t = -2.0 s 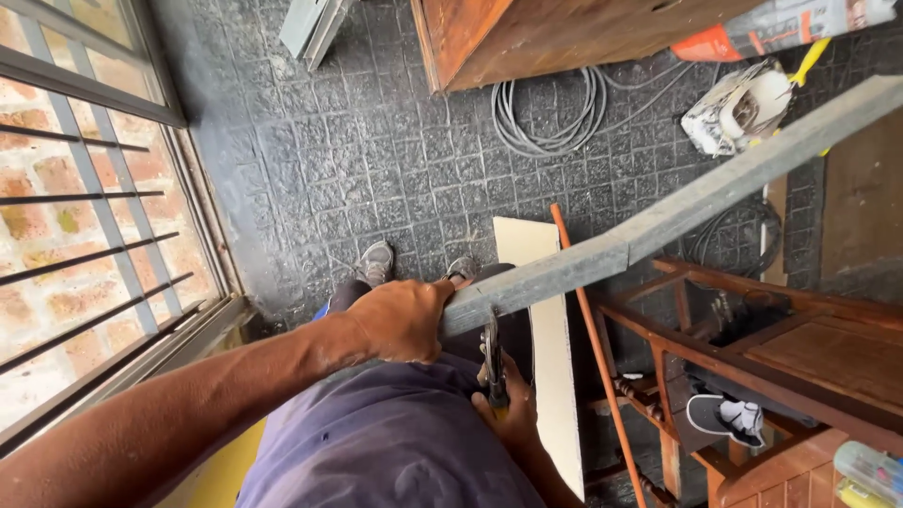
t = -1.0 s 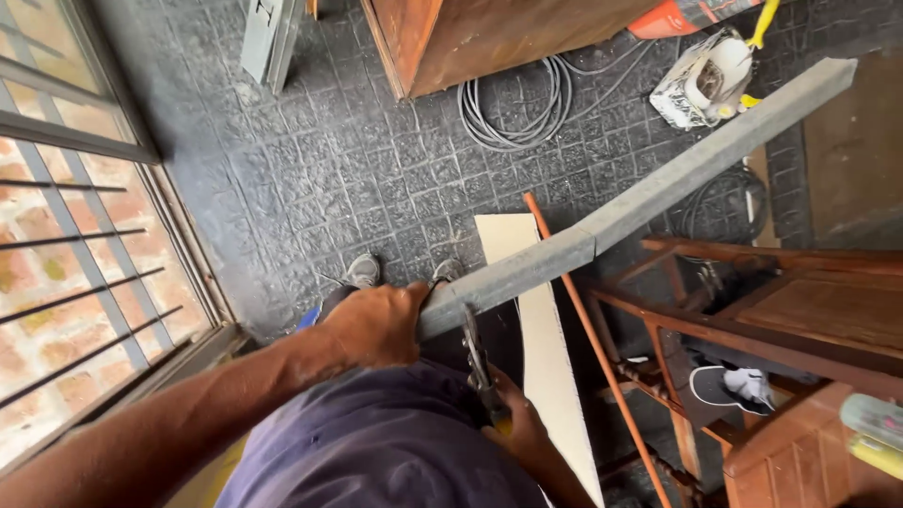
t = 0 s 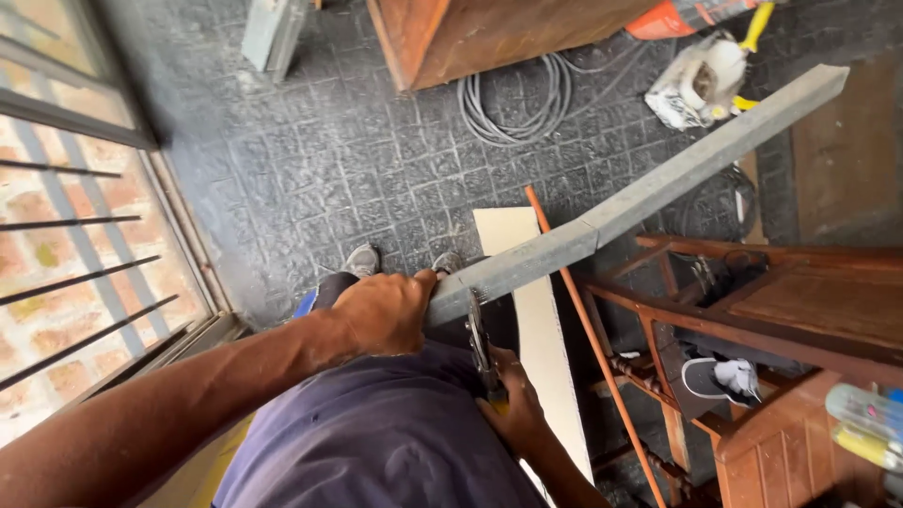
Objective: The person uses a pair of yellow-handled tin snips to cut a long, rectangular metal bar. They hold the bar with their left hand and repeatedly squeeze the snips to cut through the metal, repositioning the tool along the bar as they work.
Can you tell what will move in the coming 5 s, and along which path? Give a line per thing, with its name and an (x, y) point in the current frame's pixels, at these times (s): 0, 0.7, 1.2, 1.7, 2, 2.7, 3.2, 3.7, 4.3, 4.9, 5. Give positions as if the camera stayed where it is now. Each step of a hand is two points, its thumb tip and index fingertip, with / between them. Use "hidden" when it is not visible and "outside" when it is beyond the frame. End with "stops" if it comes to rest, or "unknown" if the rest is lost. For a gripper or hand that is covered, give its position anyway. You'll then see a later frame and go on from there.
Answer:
long gray metal bar: (491, 278) (492, 285) (478, 272) (491, 290) (493, 286) (468, 277) (470, 275) (476, 283) (475, 269) (480, 275) (484, 271)
yellow-handled tin snips: (485, 361) (480, 361) (470, 353) (499, 377) (497, 378) (480, 365) (482, 362) (478, 362) (479, 352) (500, 359) (501, 360)
left hand: (415, 335)/(424, 293) (411, 325)/(435, 288) (406, 325)/(418, 293) (407, 332)/(424, 303) (411, 343)/(452, 289) (394, 331)/(404, 299) (389, 328)/(405, 297) (394, 325)/(411, 300) (390, 316)/(411, 291) (406, 325)/(424, 295) (409, 323)/(421, 293)
right hand: (478, 397)/(488, 346) (461, 384)/(462, 355) (460, 376)/(459, 356) (515, 430)/(493, 355) (503, 423)/(494, 352) (482, 409)/(477, 345) (477, 402)/(484, 338) (466, 393)/(467, 347) (468, 376)/(467, 352) (498, 403)/(500, 338) (507, 404)/(502, 339)

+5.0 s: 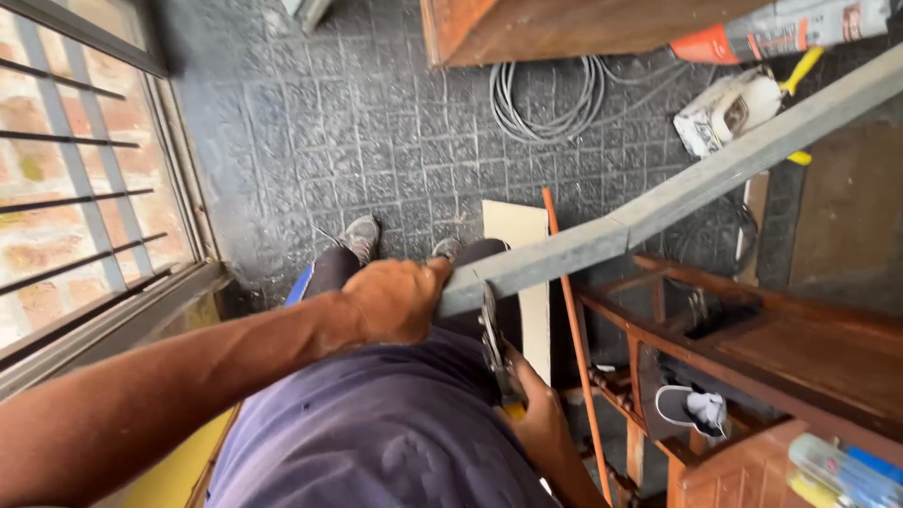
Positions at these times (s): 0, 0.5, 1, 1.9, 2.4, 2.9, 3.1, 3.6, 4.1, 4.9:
long gray metal bar: (504, 274) (505, 277) (503, 283) (500, 272) (518, 276) (517, 274) (519, 272) (508, 262) (518, 255) (488, 277)
yellow-handled tin snips: (499, 364) (491, 359) (485, 360) (480, 357) (487, 358) (491, 356) (492, 351) (485, 341) (504, 350) (485, 362)
left hand: (419, 313)/(434, 284) (421, 305)/(436, 279) (413, 309)/(433, 284) (412, 302)/(431, 274) (433, 298)/(455, 270) (431, 296)/(447, 272) (436, 303)/(453, 271) (417, 294)/(438, 275) (431, 295)/(448, 262) (401, 313)/(425, 275)
right hand: (499, 409)/(504, 343) (469, 393)/(494, 331) (460, 393)/(482, 336) (462, 386)/(471, 346) (465, 379)/(482, 337) (461, 371)/(480, 341) (464, 363)/(476, 345) (463, 359)/(469, 343) (501, 400)/(488, 357) (494, 417)/(484, 333)

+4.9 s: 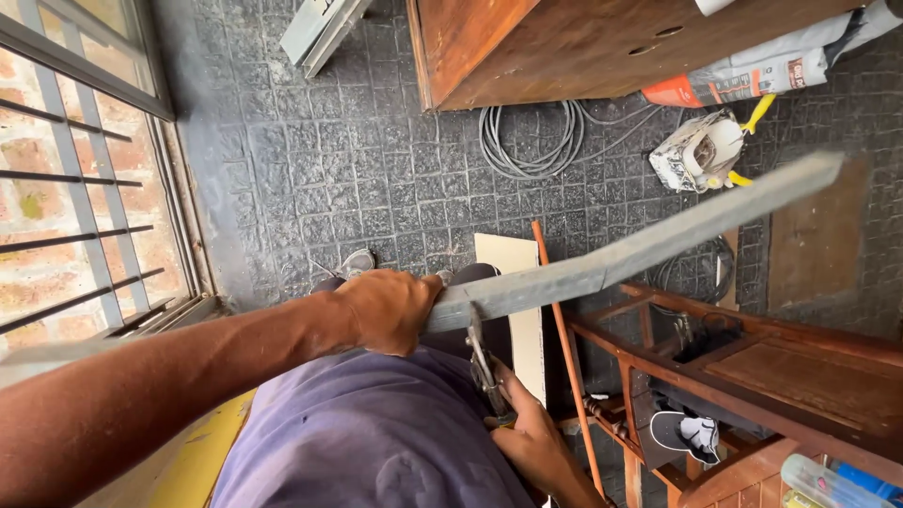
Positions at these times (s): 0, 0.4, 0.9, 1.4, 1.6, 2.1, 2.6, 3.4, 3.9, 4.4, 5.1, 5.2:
long gray metal bar: (487, 298) (489, 290) (486, 287) (484, 292) (486, 294) (477, 298) (469, 299) (489, 291) (479, 291) (479, 283) stops
yellow-handled tin snips: (487, 378) (487, 375) (479, 367) (474, 372) (473, 373) (469, 373) (477, 388) (487, 380) (482, 375) (472, 365) (469, 359) (466, 354)
left hand: (408, 334)/(427, 297) (412, 341)/(422, 301) (402, 317)/(419, 295) (394, 315)/(412, 299) (394, 318)/(413, 300) (391, 331)/(409, 309) (396, 338)/(408, 311) (406, 333)/(420, 310) (397, 322)/(414, 298) (393, 314)/(412, 290) (401, 316)/(407, 290) (401, 314)/(405, 287)
right hand: (497, 430)/(484, 351) (495, 425)/(484, 348) (474, 401)/(478, 340) (466, 396)/(461, 357) (463, 394)/(461, 365) (452, 390)/(469, 355) (469, 422)/(500, 373) (491, 429)/(489, 357) (473, 409)/(483, 348) (472, 399)/(477, 342) (457, 371)/(460, 343) (454, 368)/(458, 345)

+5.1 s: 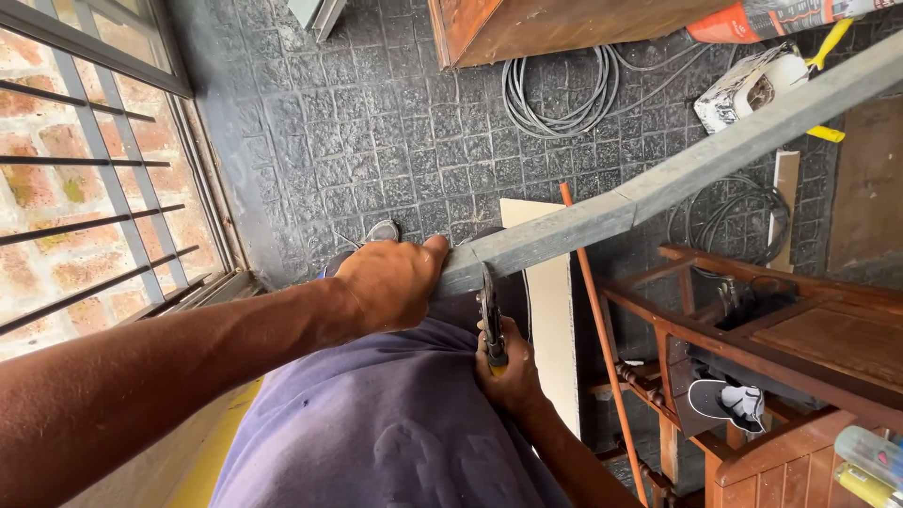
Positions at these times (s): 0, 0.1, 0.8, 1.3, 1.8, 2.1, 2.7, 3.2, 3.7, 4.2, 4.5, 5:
long gray metal bar: (501, 253) (497, 248) (561, 276) (545, 296) (615, 373) (659, 374) (635, 269) (618, 253) (576, 168) (579, 142) (591, 142) (625, 145)
yellow-handled tin snips: (492, 333) (489, 329) (526, 346) (513, 357) (549, 391) (553, 373) (610, 366) (666, 358) (660, 321) (671, 299) (676, 291) (681, 274)
left hand: (417, 292)/(423, 265) (417, 290)/(421, 261) (457, 343)/(467, 281) (453, 343)/(488, 282) (537, 423)/(550, 377) (580, 435)/(593, 402) (553, 312)/(563, 275) (542, 272)/(554, 249) (503, 181)/(510, 141) (498, 179)/(496, 132) (505, 185)/(501, 139) (544, 196)/(539, 151)
right hand: (480, 345)/(483, 317) (477, 343)/(481, 319) (508, 356)/(527, 326) (507, 369)/(524, 335) (548, 406)/(568, 353) (565, 393)/(578, 353) unknown

